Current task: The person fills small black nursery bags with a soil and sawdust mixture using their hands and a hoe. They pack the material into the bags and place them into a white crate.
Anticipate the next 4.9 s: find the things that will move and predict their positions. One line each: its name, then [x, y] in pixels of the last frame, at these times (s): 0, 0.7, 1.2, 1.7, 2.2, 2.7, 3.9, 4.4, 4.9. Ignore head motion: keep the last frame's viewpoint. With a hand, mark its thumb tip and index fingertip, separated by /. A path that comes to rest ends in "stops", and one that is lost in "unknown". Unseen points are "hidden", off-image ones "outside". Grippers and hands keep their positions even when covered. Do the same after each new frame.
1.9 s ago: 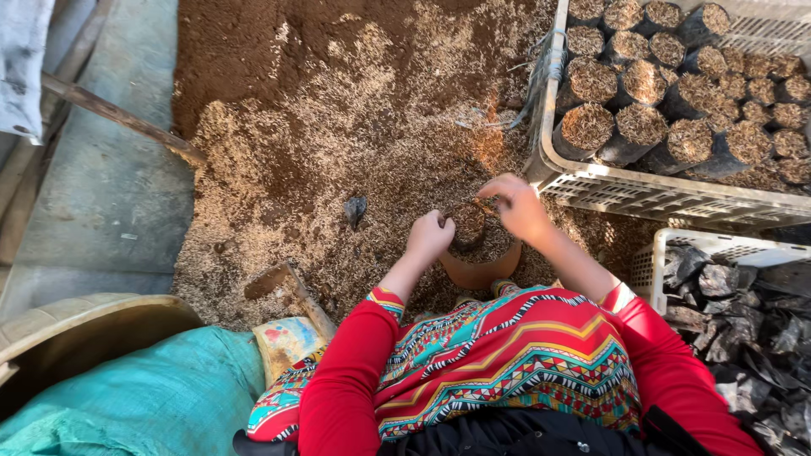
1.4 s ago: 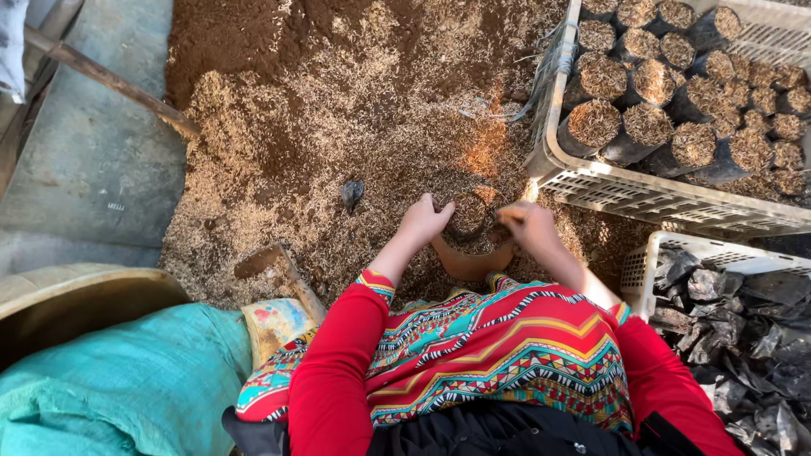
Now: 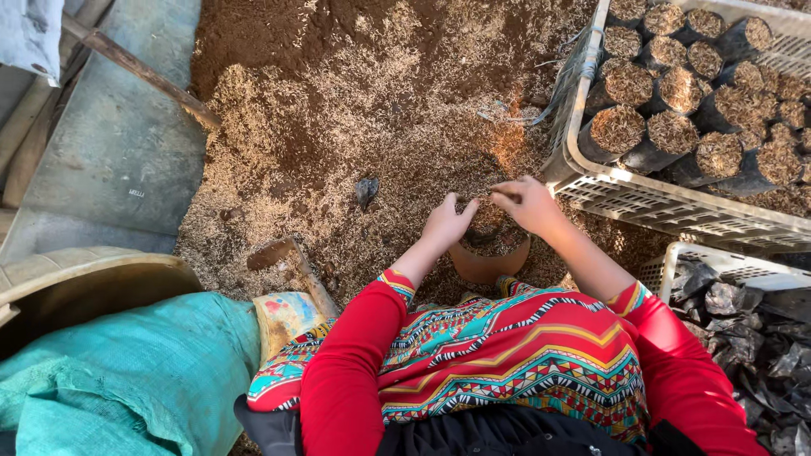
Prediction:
small black nursery bag: [485, 217] [484, 223] [483, 223] [483, 213] [490, 208] [710, 172] hidden hidden hidden
left hand: [477, 201]/[459, 199] [475, 193]/[473, 186] [470, 192]/[463, 202] [477, 187]/[468, 187] [484, 186]/[482, 183] [645, 149]/[636, 146] [733, 168]/[733, 118] [744, 164]/[745, 116] [558, 170]/[558, 162]
right hand: [494, 199]/[495, 188] [487, 217]/[484, 207] [492, 223]/[481, 212] [497, 206]/[492, 195] [499, 193]/[501, 198] [759, 163]/[744, 153] [773, 134]/[776, 137] [799, 118]/[796, 137] outside

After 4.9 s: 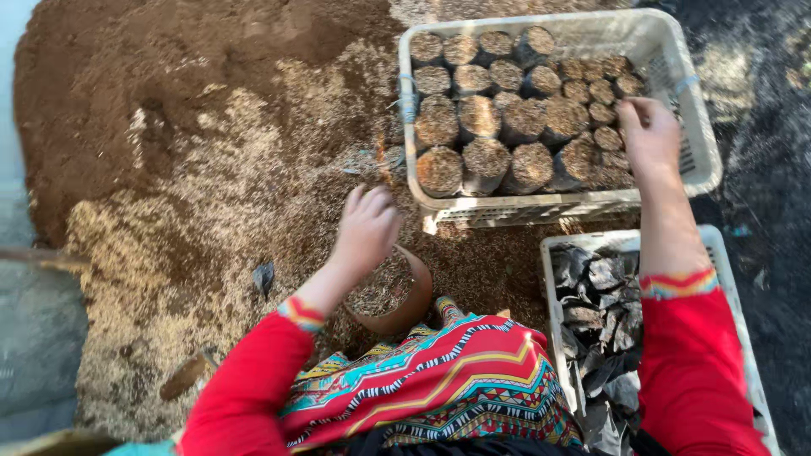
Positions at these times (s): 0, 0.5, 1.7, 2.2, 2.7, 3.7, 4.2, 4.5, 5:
small black nursery bag: [264, 277] [264, 277] [299, 251] [294, 252] [302, 257] [288, 262] [303, 257] [296, 261] [301, 267]
left hand: [397, 221]/[394, 215] [252, 355]/[243, 349] [286, 267]/[288, 263] [298, 258]/[278, 242] [290, 273]/[281, 259] [278, 276]/[279, 263] [304, 268]/[301, 260] [305, 267]/[301, 263] [298, 270]/[300, 262]
right hand: [620, 101]/[625, 93] [359, 288]/[337, 282] [284, 236]/[280, 238] [300, 254]/[296, 246] [312, 246]/[302, 238] [327, 259]/[323, 252] [277, 247]/[278, 236] [306, 265]/[287, 248] [317, 270]/[306, 266]

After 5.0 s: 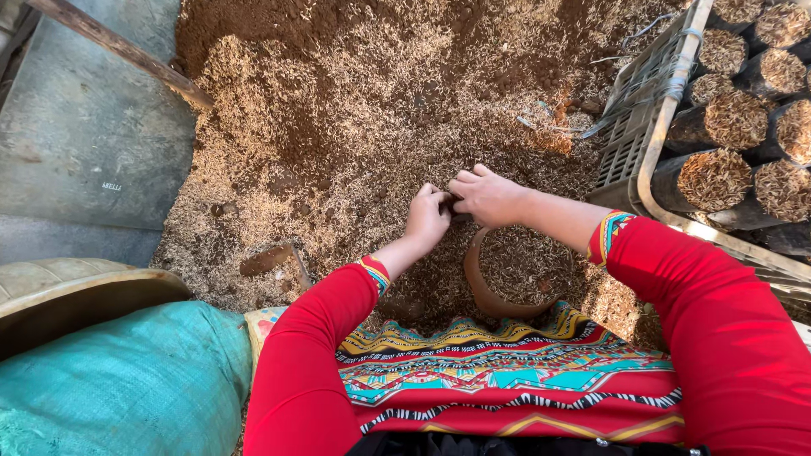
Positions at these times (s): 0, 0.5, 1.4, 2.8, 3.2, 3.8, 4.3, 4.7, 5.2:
small black nursery bag: [449, 205] [454, 213] [448, 213] [443, 216] [432, 205] [436, 213] [441, 219] [426, 215] [427, 214]
left hand: [446, 208]/[452, 199] [444, 210]/[445, 206] [434, 211]/[443, 205] [425, 215]/[433, 199] [427, 215]/[435, 203] [424, 218]/[431, 201] [421, 216]/[432, 203] [425, 225]/[426, 215] [420, 227]/[415, 197]
right hand: [477, 222]/[466, 212] [459, 208]/[468, 197] [466, 232]/[462, 201] [466, 232]/[460, 211] [448, 206]/[439, 187] [451, 197]/[438, 198] [466, 229]/[466, 216] [443, 214]/[430, 200] [454, 210]/[435, 216]

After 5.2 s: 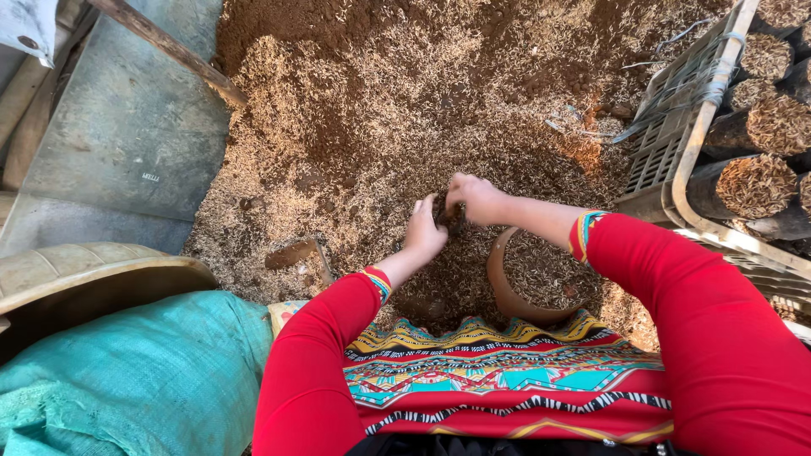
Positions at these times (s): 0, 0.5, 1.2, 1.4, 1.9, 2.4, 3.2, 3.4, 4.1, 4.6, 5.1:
small black nursery bag: [445, 213] [453, 219] [445, 219] [450, 223] [460, 235] [454, 232] [459, 228] [487, 221] [540, 249] [540, 255] [539, 247]
left hand: [437, 225]/[433, 196] [445, 209]/[438, 210] [440, 211]/[438, 214] [441, 220]/[438, 225] [452, 224]/[455, 233] [448, 222]/[458, 231] [443, 211]/[444, 220] [476, 207]/[476, 216] [525, 242]/[518, 250] [527, 241]/[523, 250] [525, 246]/[516, 255]
right hand: [472, 210]/[453, 216] [490, 225]/[485, 216] [462, 227]/[458, 224] [466, 213]/[456, 220] [486, 233]/[482, 222] [453, 220]/[449, 218] [491, 225]/[489, 221] [505, 194]/[502, 183] [559, 260]/[550, 249] [563, 260]/[550, 248] [563, 272]/[543, 253]

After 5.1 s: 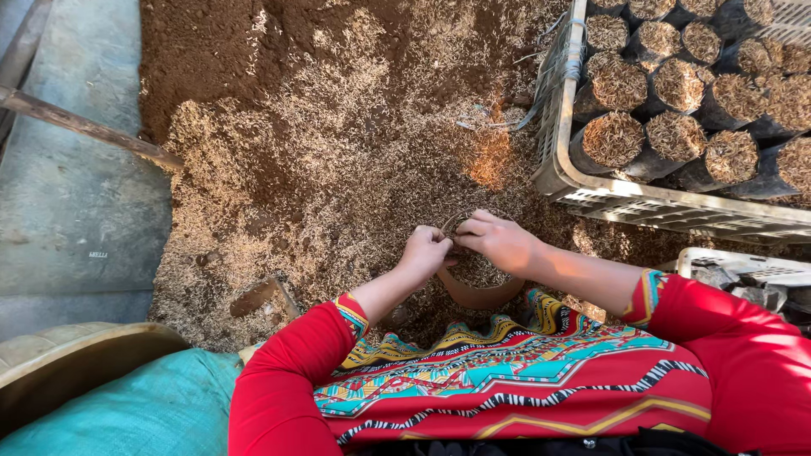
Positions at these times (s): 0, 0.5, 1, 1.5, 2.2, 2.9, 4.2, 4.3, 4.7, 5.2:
small black nursery bag: [460, 237] [460, 247] [469, 241] [468, 241] [470, 257] [478, 236] [668, 269] [731, 269] outside outside
left hand: [453, 240]/[448, 250] [456, 237]/[457, 248] [456, 235]/[450, 241] [461, 243]/[466, 251] [462, 246]/[460, 259] [470, 220]/[466, 214] [609, 242]/[599, 240] [571, 246]/[567, 244] [500, 261]/[508, 254] [505, 270]/[513, 266]
right hand: [479, 253]/[458, 241] [479, 256]/[461, 242] [485, 219]/[477, 212] [478, 235]/[467, 225] [486, 248]/[470, 242] [480, 221]/[484, 222] [690, 263]/[676, 268] [766, 260]/[737, 261] outside outside

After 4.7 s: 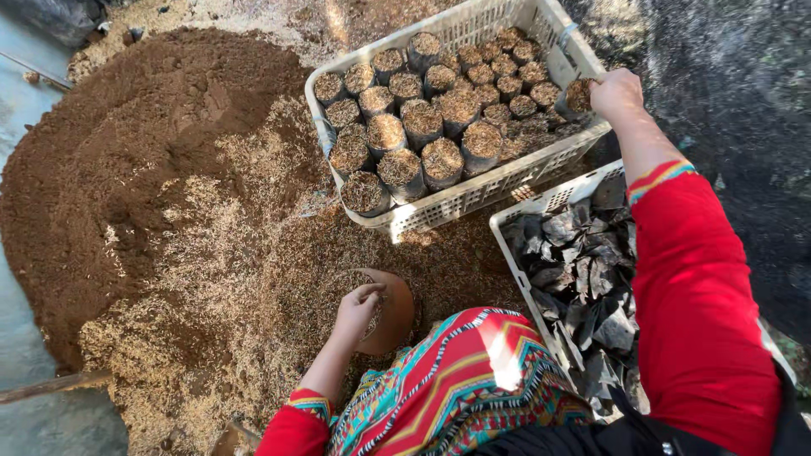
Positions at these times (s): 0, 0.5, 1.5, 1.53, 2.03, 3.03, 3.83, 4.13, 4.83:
small black nursery bag: [579, 98] [564, 122] hidden hidden hidden hidden hidden hidden hidden
bunch of empty black nursery bags: hidden hidden hidden hidden hidden hidden [311, 376] [304, 380] [279, 402]
short wooden-handled hoe: [243, 436] [243, 436] [243, 436] [243, 436] [243, 436] [243, 436] [243, 436] [243, 436] [282, 448]
left hand: [376, 294]/[383, 285] [383, 299]/[390, 292] [356, 306]/[360, 299] [352, 309]/[356, 301] [268, 428]/[263, 418] outside [300, 390]/[300, 387] [289, 400]/[290, 398] [278, 431]/[276, 438]
right hand: [586, 85]/[595, 83] [575, 125]/[576, 125] [578, 221]/[586, 204] [567, 233]/[578, 208] [542, 292]/[552, 238] unknown

